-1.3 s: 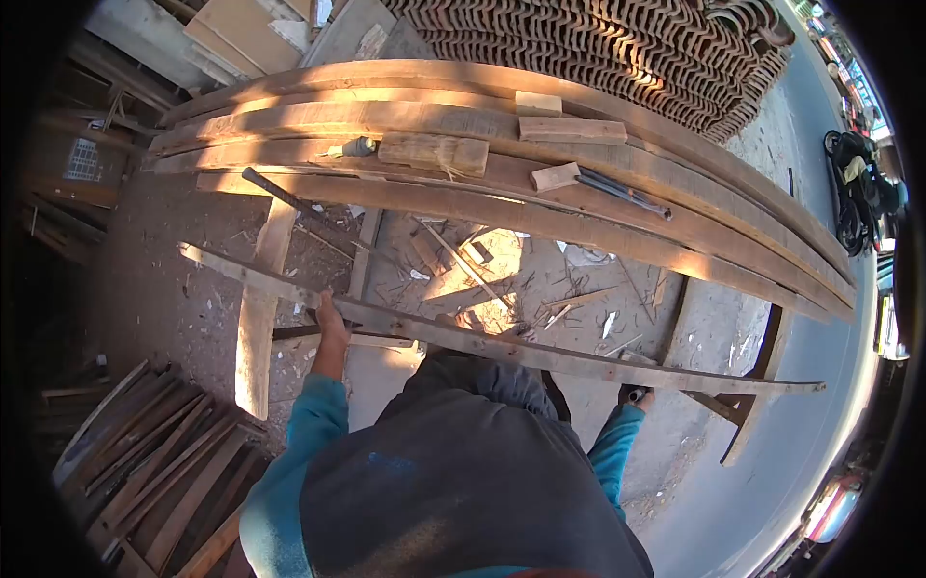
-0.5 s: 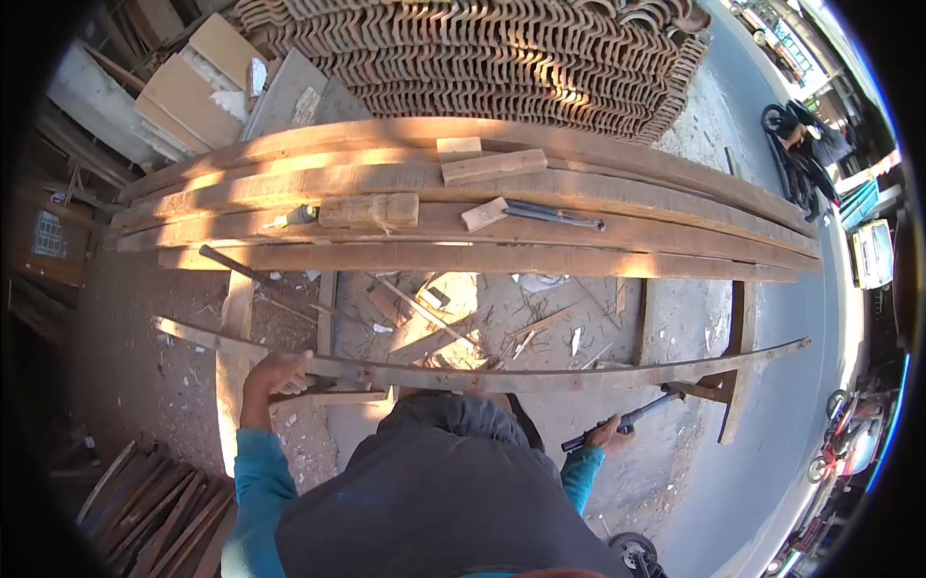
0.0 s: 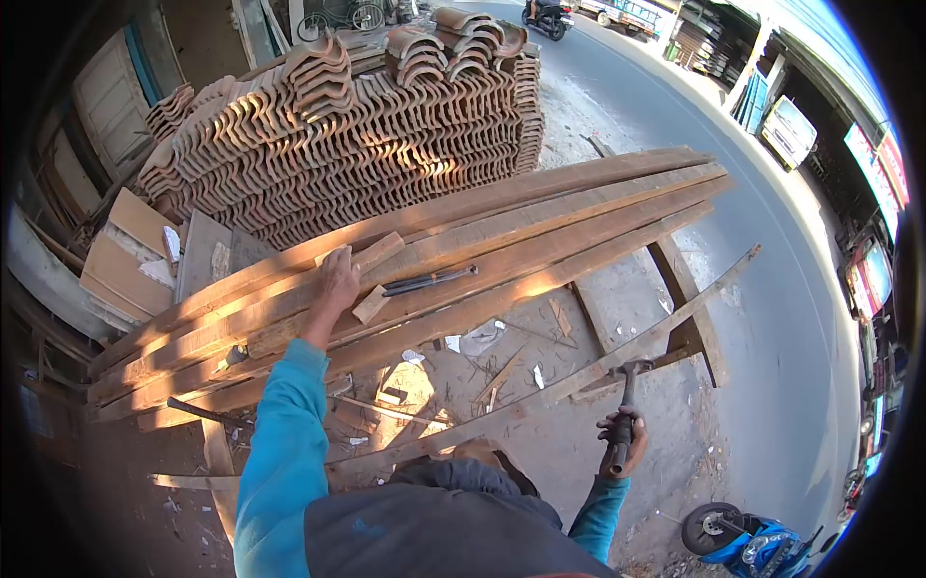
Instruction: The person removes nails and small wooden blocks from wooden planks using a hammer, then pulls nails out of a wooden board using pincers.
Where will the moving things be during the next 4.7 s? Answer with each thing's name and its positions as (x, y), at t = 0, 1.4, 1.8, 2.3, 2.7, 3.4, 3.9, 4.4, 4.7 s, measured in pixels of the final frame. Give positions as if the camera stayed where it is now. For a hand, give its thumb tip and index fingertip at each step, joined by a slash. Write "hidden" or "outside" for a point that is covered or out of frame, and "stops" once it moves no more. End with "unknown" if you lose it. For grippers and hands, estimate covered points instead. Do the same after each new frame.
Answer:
claw hammer with pipe handle: (627, 409) (509, 447) (494, 441) (548, 419) (530, 419) (457, 455) (501, 474) (514, 451) (497, 454)
short rectangular wooden block: (369, 259) (354, 472) (351, 471) (349, 470) (353, 473) (345, 469) (350, 468) (352, 472) (342, 462)
left hand: (356, 265)/(348, 246) (369, 485)/(364, 481) (368, 482)/(365, 479) (371, 477)/(363, 481) (375, 479)/(359, 481) (361, 480)/(359, 480) (372, 481)/(357, 481) (367, 478)/(351, 477) (365, 476)/(354, 475)
right hand: (642, 420)/(625, 406) (494, 432)/(502, 432) (469, 444)/(477, 436) (522, 423)/(520, 414) (498, 425)/(505, 423) (432, 459)/(441, 454) (463, 474)/(475, 473) (478, 450)/(492, 453) (464, 451)/(483, 453)

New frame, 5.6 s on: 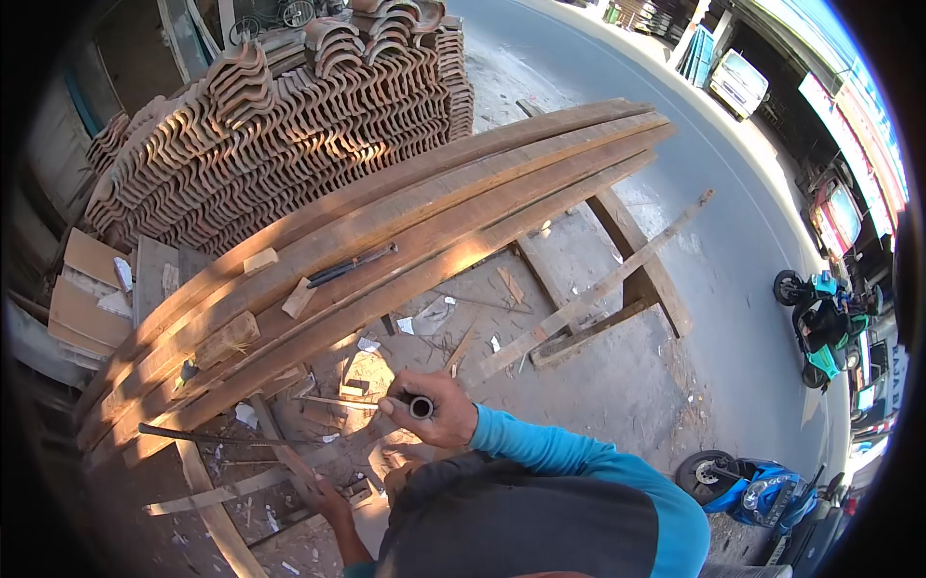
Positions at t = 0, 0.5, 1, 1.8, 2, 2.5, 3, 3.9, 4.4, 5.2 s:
claw hammer with pipe handle: (414, 405) (418, 401) (418, 400) (387, 389) (391, 392) (429, 407) (416, 415) (399, 435) (314, 474) (227, 496)
left hand: (317, 477)/(309, 475) (312, 480)/(301, 481) (322, 477)/(308, 475) (316, 479)/(312, 477) (315, 477)/(318, 474) (307, 479)/(304, 476) (308, 480)/(327, 490) (308, 476)/(311, 472) (310, 483)/(327, 488) (306, 485)/(318, 483)
right hand: (384, 404)/(395, 401) (391, 406)/(402, 395) (390, 404)/(400, 393) (363, 400)/(377, 390) (366, 399)/(381, 393) (398, 401)/(408, 402) (392, 405)/(406, 409) (373, 443)/(381, 429) (310, 456)/(319, 450) (184, 508)/(197, 492)

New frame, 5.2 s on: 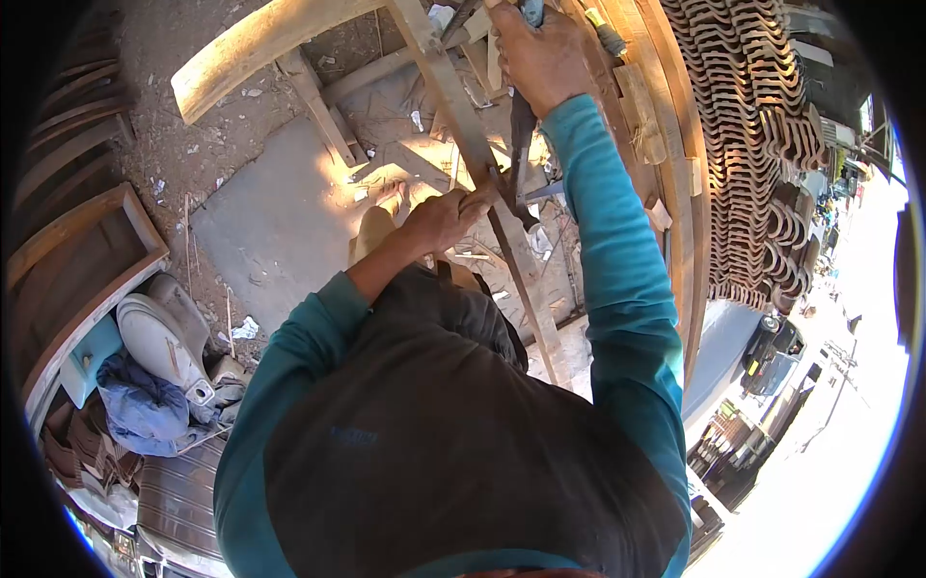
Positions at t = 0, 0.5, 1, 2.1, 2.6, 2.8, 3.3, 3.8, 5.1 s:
claw hammer with pipe handle: (522, 123) (536, 131) (553, 170) (587, 222) (609, 320) (597, 273) (608, 287) (632, 325) (662, 362)
short rectangular wooden block: (476, 199) (483, 198) (473, 197) (486, 206) (490, 217) (493, 214) (493, 219) (494, 220) (503, 254)
left hand: (485, 207)/(464, 200) (486, 215)/(467, 199) (480, 210)/(452, 194) (493, 227)/(466, 205) (491, 227)/(467, 204) (497, 233)/(469, 209) (495, 239)/(475, 213) (498, 239)/(476, 215) (509, 270)/(482, 248)
right hand: (488, 7)/(506, 39) (536, 23)/(541, 58) (548, 26)/(534, 48) (606, 116)/(588, 140) (653, 281)/(637, 278) (623, 212)/(612, 212) (645, 237)/(630, 244) (667, 314)/(650, 305) (653, 355)/(649, 356)

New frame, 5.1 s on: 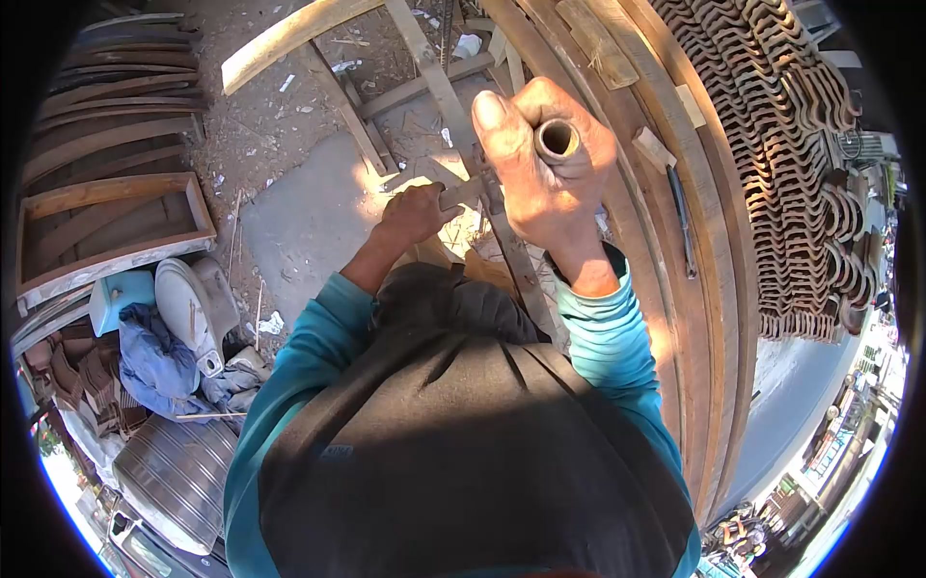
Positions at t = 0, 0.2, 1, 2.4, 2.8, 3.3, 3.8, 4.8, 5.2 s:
claw hammer with pipe handle: (543, 152) (520, 146) (533, 259) (558, 248) (579, 245) (578, 221) (578, 317) (410, 356) (344, 380)
short rectangular wooden block: (459, 195) (462, 189) (463, 194) (473, 195) (475, 194) (475, 208) (472, 205) (506, 234) (442, 247)
left hand: (462, 210)/(439, 192) (460, 209)/(438, 187) (458, 211)/(440, 192) (464, 215)/(443, 195) (465, 227)/(443, 210) (471, 225)/(450, 207) (470, 233)/(454, 217) (481, 268)/(481, 259) (406, 272)/(412, 258)
right hand: (471, 96)/(499, 131) (535, 96)/(541, 130) (552, 294)/(557, 301) (576, 283)/(572, 284) (648, 295)/(614, 291) (647, 213)/(626, 231) (684, 362)/(652, 366) (405, 334)/(400, 342) (340, 371)/(334, 375)

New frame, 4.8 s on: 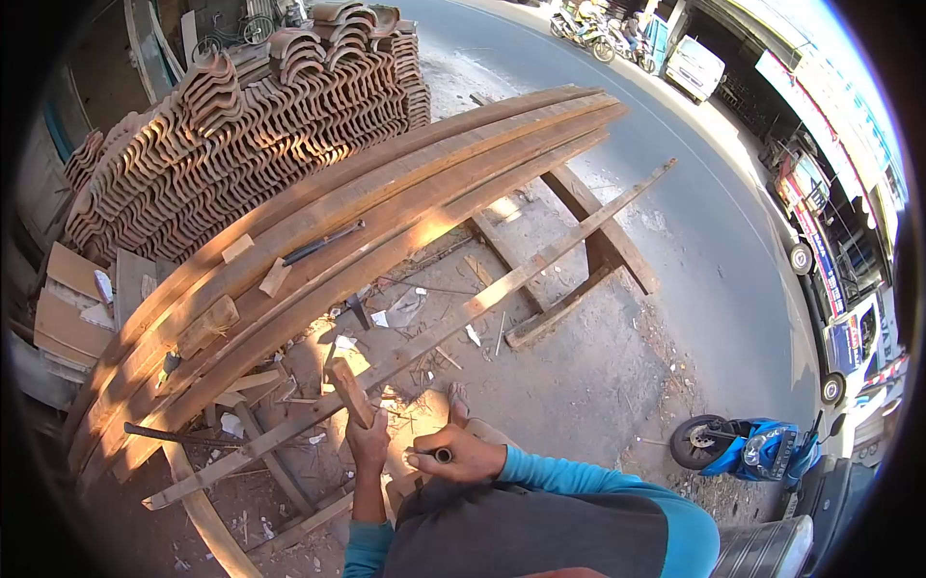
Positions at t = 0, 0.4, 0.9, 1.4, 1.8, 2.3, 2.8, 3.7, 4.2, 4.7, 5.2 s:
claw hammer with pipe handle: (435, 455) (473, 499) (534, 543) outside outside outside outside outside outside outside outside
short rectangular wooden block: (352, 394) (377, 439) (452, 512) (426, 526) (412, 545) (400, 557) (402, 574) outside outside stops
left hand: (381, 409)/(376, 410) (403, 463)/(394, 459) (472, 537)/(458, 528) (440, 552)/(429, 540) outside/(419, 563) outside/(402, 570) outside outside outside outside outside
right hand: (413, 462)/(430, 463) (460, 503)/(476, 506) (515, 544)/(521, 547) outside outside outside outside outside outside outside outside

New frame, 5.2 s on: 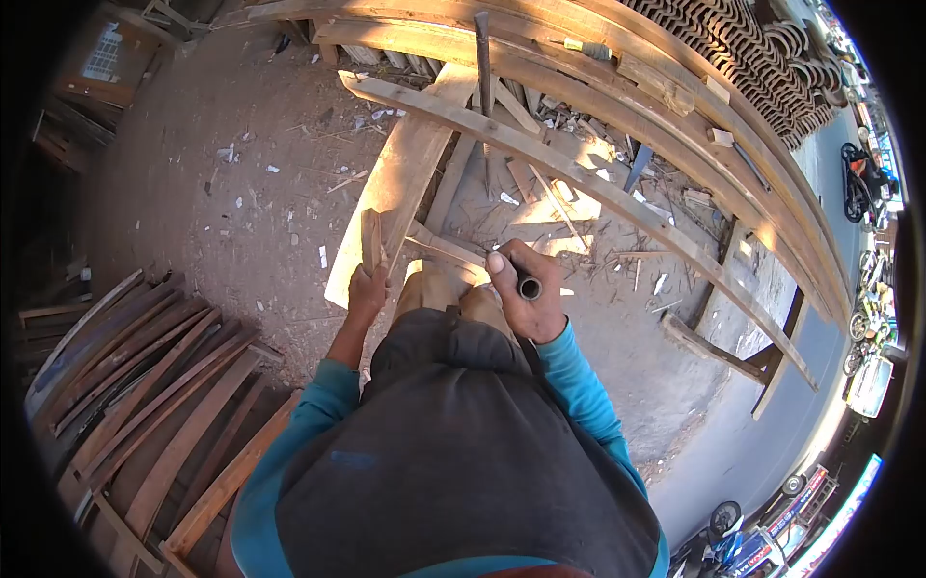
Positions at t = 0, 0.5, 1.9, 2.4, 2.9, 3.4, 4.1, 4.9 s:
long thin wooden plank: (622, 204) (622, 204) (588, 188) (559, 181) (639, 221) (598, 185) (616, 191) (595, 155)
claw hammer with pipe handle: (522, 280) (389, 202) (502, 67) (452, 37) (475, 57) (534, 69) (629, 111) (643, 144)
short rectangular wooden block: (372, 243) (350, 237) (361, 83) (362, 93) (359, 95) (362, 92) (362, 90) (563, 136)
left hand: (382, 260)/(374, 267) (365, 259)/(362, 269) (393, 90)/(374, 106) (404, 88)/(380, 103) (402, 86)/(398, 98) (402, 84)/(392, 98) (405, 82)/(393, 97) (562, 160)/(560, 141)
right hand: (491, 257)/(497, 269) (364, 190)/(381, 204) (484, 24)/(498, 52) (423, 17)/(441, 27) (463, 30)/(467, 52) (543, 31)/(546, 50) (723, 82)/(712, 96) (740, 131)/(721, 144)

